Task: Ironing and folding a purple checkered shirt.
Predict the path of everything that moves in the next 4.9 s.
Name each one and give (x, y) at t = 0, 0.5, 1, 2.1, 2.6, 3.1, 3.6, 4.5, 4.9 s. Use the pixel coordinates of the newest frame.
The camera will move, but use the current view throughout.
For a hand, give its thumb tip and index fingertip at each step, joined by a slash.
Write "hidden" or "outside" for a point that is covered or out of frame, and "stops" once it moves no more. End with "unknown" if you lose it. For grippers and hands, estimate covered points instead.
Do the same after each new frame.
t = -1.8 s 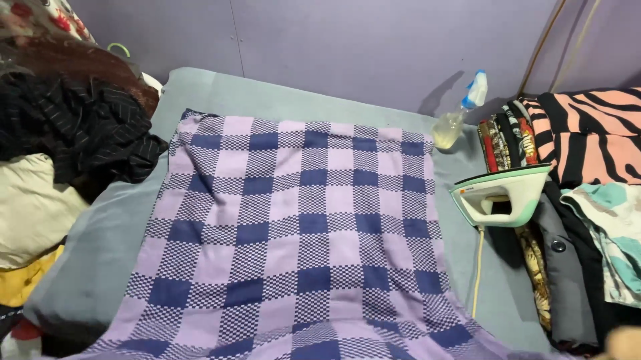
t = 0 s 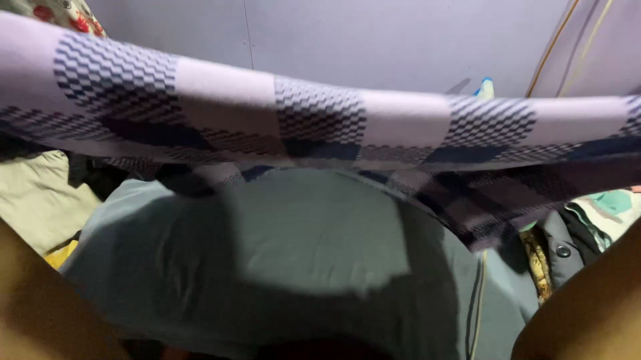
purple checkered shirt: hidden hidden (310, 143) (309, 206) (309, 186) (306, 213) (304, 265) (281, 245) (286, 236)

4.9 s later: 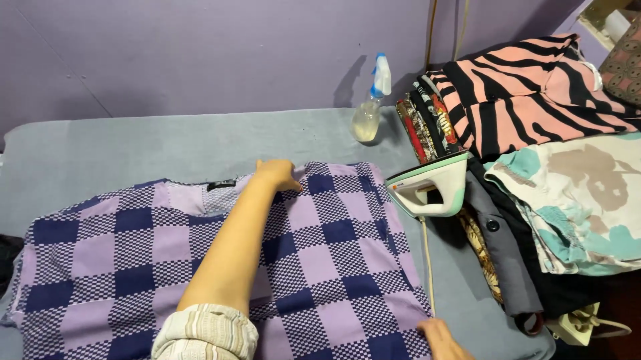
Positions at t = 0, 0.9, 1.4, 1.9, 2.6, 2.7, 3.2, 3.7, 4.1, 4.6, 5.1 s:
purple checkered shirt: (215, 275) (257, 278) (247, 301) (265, 329) (253, 82) (272, 66) (252, 224) (241, 242) (216, 261) stops
left hand: (300, 191)/(291, 177) (262, 169)/(258, 172) (236, 228)/(234, 216) (67, 193)/(85, 191) outside outside (162, 328)/(170, 309) outside (56, 357)/outside outside outside
right hand: (417, 342)/(424, 328) (445, 285)/(439, 275) (393, 297)/(387, 283) (486, 246)/(469, 240) unknown

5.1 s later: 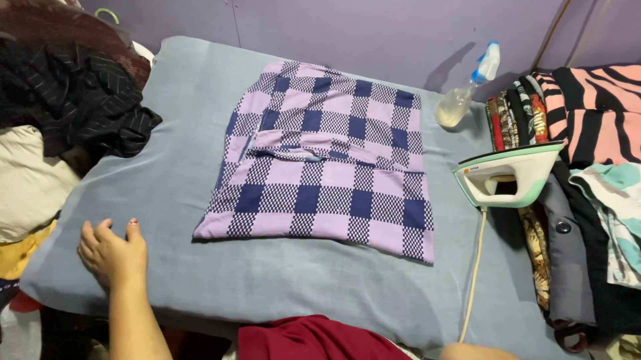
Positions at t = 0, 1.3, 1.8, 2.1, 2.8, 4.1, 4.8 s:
purple checkered shirt: (322, 160) (316, 179) stops
white and mint green iron: (506, 175) (506, 175) (506, 175) (506, 175) (477, 211) (307, 171) (372, 179)
left hand: (134, 224)/(108, 226) (176, 242)/(169, 243) (253, 223)/(245, 223) (317, 210)/(306, 186) (392, 190)/(391, 185) (250, 179)/(239, 158) (241, 176)/(227, 163)
right hand: outside/(457, 348) (429, 255)/(433, 255) (472, 230)/(499, 224) (488, 198)/(513, 195) (476, 226)/(485, 210) (299, 175)/(313, 165) (372, 170)/(389, 166)

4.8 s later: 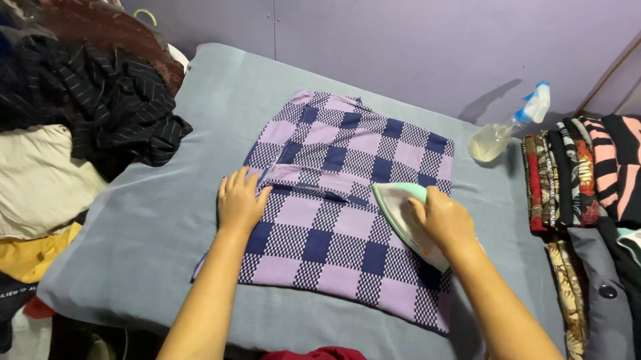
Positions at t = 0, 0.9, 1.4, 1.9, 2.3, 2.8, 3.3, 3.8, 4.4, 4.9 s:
purple checkered shirt: (335, 205) (335, 205) (335, 205) (335, 205) (335, 205) (335, 205) (354, 199) (361, 189) (342, 225) (334, 233)
white and mint green iron: (416, 222) (314, 214) (382, 277) (490, 252) (548, 199) (539, 220) stops
left hand: (269, 189)/(256, 174) (221, 239)/(210, 247) (317, 223)/(305, 197) (319, 218)/(304, 187) (300, 175)/(273, 153) (311, 130)/(291, 104) (311, 107)/(303, 102) (312, 86)/(307, 80) (245, 203)/(256, 194) (238, 200)/(228, 191)
right hand: (408, 204)/(427, 202) (298, 198)/(316, 193) (371, 264)/(390, 258) (494, 225)/(516, 236) (564, 214)/(570, 214) (515, 269)/(529, 265) (438, 156)/(460, 148) (460, 138)/(468, 127) (459, 269)/(459, 262) (456, 257)/(457, 251)

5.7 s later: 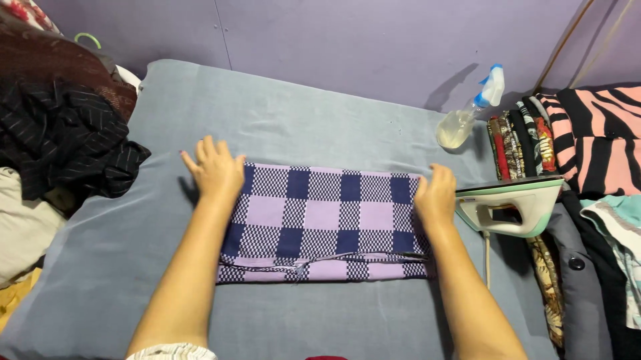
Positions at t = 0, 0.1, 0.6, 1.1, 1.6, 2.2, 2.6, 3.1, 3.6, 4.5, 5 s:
white and mint green iron: (509, 206) (509, 206) (509, 206) (394, 194) (365, 204) (420, 221) (417, 205) (449, 197) (334, 216) (346, 230) (430, 221)
left hand: (248, 161)/(228, 146) (294, 187)/(276, 160) (330, 226)/(318, 194) (244, 193)/(222, 173) (276, 187)/(258, 163) (274, 185)/(254, 162) (328, 214)/(306, 182) (275, 201)/(247, 176) (255, 237)/(218, 217) (263, 232)/(231, 212) (348, 220)/(330, 189)
right hand: (418, 181)/(427, 169) (388, 210)/(399, 188) (493, 236)/(528, 233) (407, 185)/(415, 173) (362, 183)/(377, 179) (427, 208)/(435, 194) (416, 184)/(436, 186) (453, 170)/(473, 175) (329, 205)/(345, 195) (338, 214)/(357, 209) (435, 196)/(453, 201)

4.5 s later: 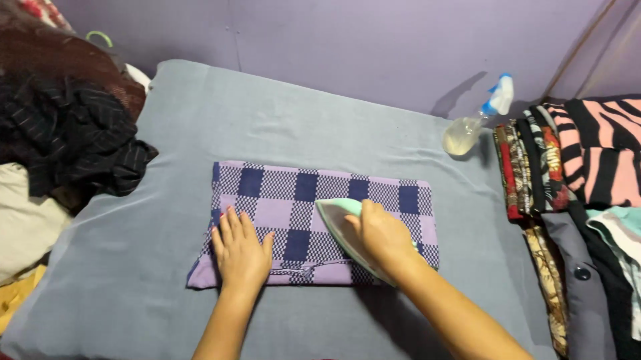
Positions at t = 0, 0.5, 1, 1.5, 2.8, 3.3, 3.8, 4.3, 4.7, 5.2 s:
purple checkered shirt: (320, 227) (320, 227) (320, 227) (320, 227) (272, 221) (268, 212) (268, 218) (269, 215) (293, 243) (336, 296)
white and mint green iron: (359, 235) (439, 227) (487, 186) (524, 242) stops
left hand: (271, 233)/(240, 212) (357, 223)/(339, 192) (359, 224)/(341, 192) (415, 282)/(400, 236) (239, 169)/(279, 166) (235, 171)/(238, 171) (300, 188)/(283, 181) (313, 265)/(308, 244) (288, 301)/(293, 278) outside/(333, 356)
right hand: (349, 218)/(368, 213) (446, 201)/(464, 207) (500, 172)/(517, 178) (528, 266)/(543, 261) (270, 230)/(271, 216) (285, 238)/(285, 213) (317, 174)/(329, 165) (323, 177)/(324, 167) (368, 237)/(361, 216) (422, 312)/(415, 302)

